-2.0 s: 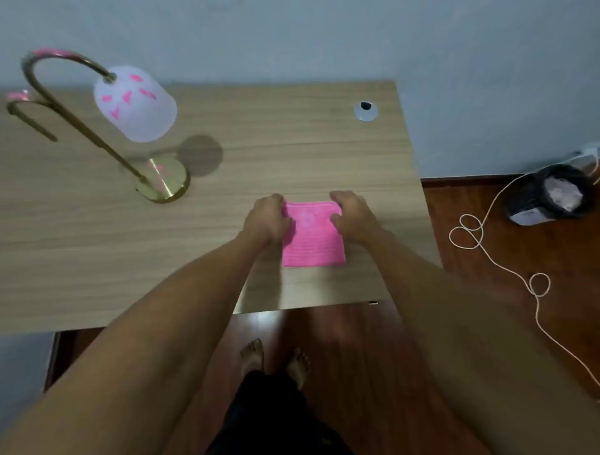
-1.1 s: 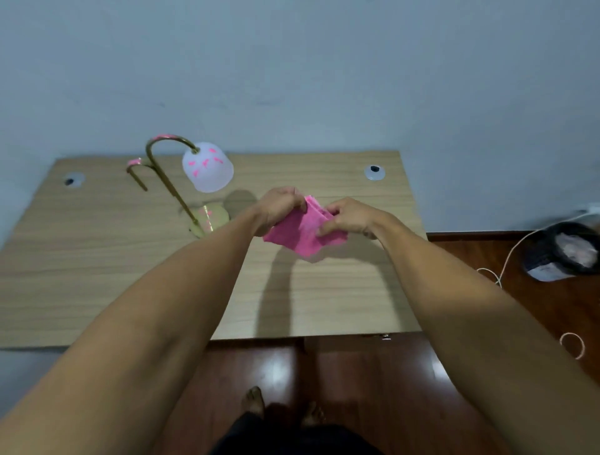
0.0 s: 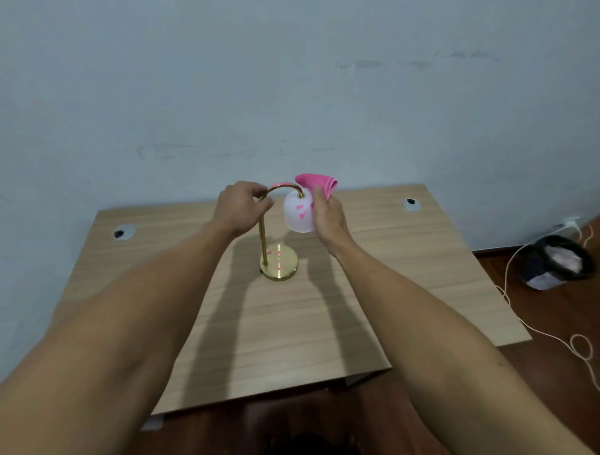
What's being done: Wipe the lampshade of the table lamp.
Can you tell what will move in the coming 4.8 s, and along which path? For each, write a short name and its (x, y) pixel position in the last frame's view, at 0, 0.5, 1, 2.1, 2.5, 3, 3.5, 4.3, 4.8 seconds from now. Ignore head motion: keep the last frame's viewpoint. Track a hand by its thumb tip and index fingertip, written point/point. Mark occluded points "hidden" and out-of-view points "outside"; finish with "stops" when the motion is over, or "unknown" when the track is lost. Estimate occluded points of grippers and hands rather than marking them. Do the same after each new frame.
pink cloth: (318, 184) (313, 194) (324, 208) (310, 219) (310, 217) (307, 214) (317, 237) (315, 196) (302, 191)
left hand: (271, 199)/(270, 197) (266, 197)/(263, 209) (267, 198)/(266, 208) (265, 200)/(266, 208) (264, 201)/(265, 210) (263, 201)/(265, 209) (263, 200)/(266, 207) (263, 200)/(265, 207) (263, 212)/(262, 206)
right hand: (316, 187)/(302, 199) (307, 199)/(307, 184) (316, 217)/(321, 201) (298, 245)/(303, 219) (301, 241)/(307, 217) (286, 235)/(291, 210) (314, 258)/(310, 233) (311, 198)/(312, 189) (275, 178)/(282, 171)

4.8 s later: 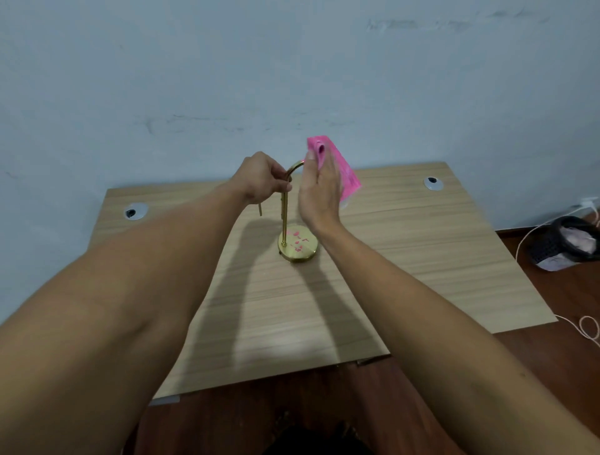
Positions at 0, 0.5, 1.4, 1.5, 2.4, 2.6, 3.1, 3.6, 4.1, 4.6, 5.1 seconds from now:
pink cloth: (336, 166) (330, 165) (330, 168) (331, 168) (307, 169) (321, 158) (312, 157) (307, 161) (346, 146) (306, 170) (275, 188)
left hand: (290, 189)/(289, 183) (290, 186)/(288, 183) (291, 203)/(278, 184) (275, 218)/(264, 199) (265, 208)/(265, 213) (269, 210)/(267, 214) (264, 204)/(264, 213) (265, 211)/(267, 212) (267, 210)/(267, 211) (268, 213)/(264, 216) (258, 221)/(266, 217)
right hand: (309, 151)/(312, 144) (309, 162)/(313, 151) (309, 166)/(320, 149) (313, 161)/(320, 149) (281, 172)/(307, 159) (301, 149)/(314, 151) (292, 160)/(299, 154) (291, 166)/(293, 164) (358, 125)/(340, 142) (276, 184)/(273, 167) (257, 207)/(257, 188)

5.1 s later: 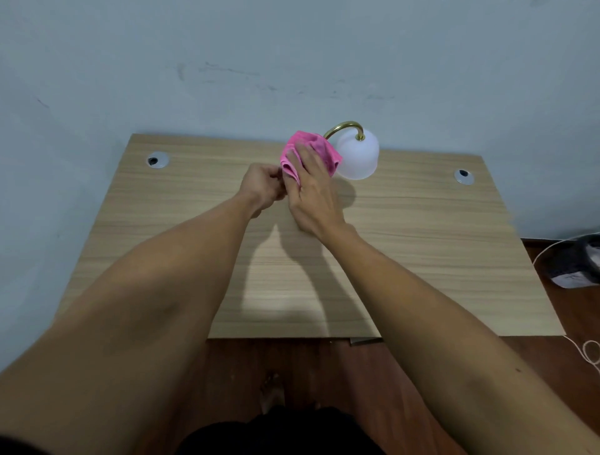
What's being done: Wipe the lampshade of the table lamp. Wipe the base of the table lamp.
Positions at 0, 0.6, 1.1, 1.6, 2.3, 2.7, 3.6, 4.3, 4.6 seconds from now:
pink cloth: (310, 154) (323, 154) (314, 158) (342, 176) (316, 164) (316, 163) (343, 203) (328, 194) (329, 197)
left hand: (285, 187)/(294, 184) (297, 188)/(299, 185) (293, 188)/(299, 184) (301, 188)/(300, 185) (295, 190)/(300, 188) (299, 190)/(298, 187) (312, 221)/(290, 204) (309, 221)/(298, 206) (307, 221)/(298, 206)
right hand: (290, 171)/(291, 151) (307, 172)/(302, 155) (300, 178)/(292, 165) (354, 164)/(341, 172) (303, 186)/(301, 167) (314, 185)/(310, 166) (340, 192)/(332, 190) (315, 198)/(312, 206) (324, 200)/(320, 209)

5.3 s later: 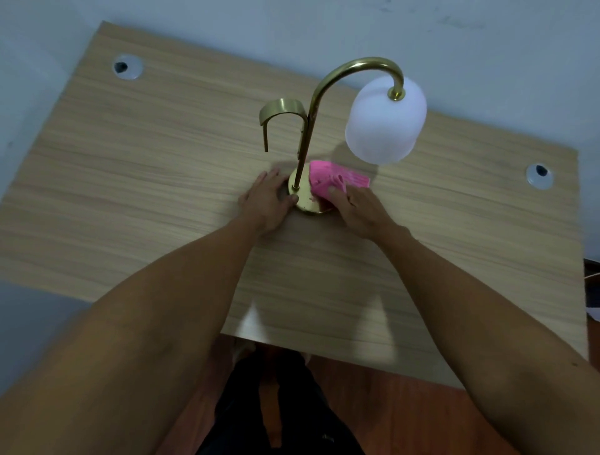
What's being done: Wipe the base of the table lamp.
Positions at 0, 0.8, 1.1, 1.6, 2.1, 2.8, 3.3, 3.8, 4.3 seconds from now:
pink cloth: (337, 178) (330, 186) (333, 192) (326, 187) (329, 192) (322, 174) (339, 179) (328, 226) (341, 201)
left hand: (295, 194)/(290, 171) (295, 195)/(291, 173) (294, 196)/(288, 172) (295, 196)/(289, 173) (293, 196)/(288, 172) (294, 196)/(287, 172) (293, 196)/(288, 173) (292, 195)/(289, 174) (295, 190)/(303, 179)
right hand: (328, 185)/(321, 195) (324, 192)/(327, 213) (325, 199)/(319, 204) (311, 198)/(306, 200) (330, 198)/(337, 219) (318, 181)/(324, 205) (324, 190)/(318, 204) (334, 207)/(315, 213) (322, 190)/(319, 197)

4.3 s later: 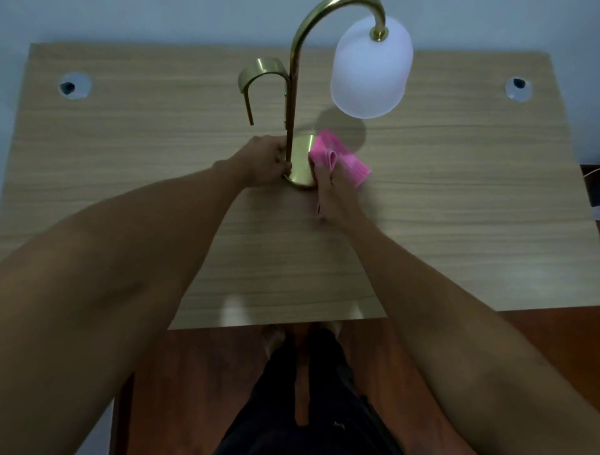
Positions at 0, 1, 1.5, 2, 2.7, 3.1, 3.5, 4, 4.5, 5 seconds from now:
pink cloth: (337, 163) (331, 189) (328, 186) (313, 221) (300, 187) (356, 177) (298, 190) (292, 191) (308, 196) (329, 183)
left hand: (288, 165)/(293, 152) (292, 161)/(290, 160) (291, 164)/(288, 163) (292, 163)/(287, 162) (294, 158)/(286, 165) (290, 159)/(283, 165) (292, 157)/(286, 163) (297, 149)/(289, 152) (295, 150)/(285, 161) (296, 150)/(288, 162)
right hand: (316, 156)/(313, 165) (323, 209)/(320, 182) (317, 174)/(326, 161) (326, 203)/(314, 210) (287, 215)/(286, 186) (361, 165)/(353, 160) (282, 211)/(288, 190) (270, 212)/(273, 181) (294, 218)/(290, 192) (310, 186)/(323, 163)

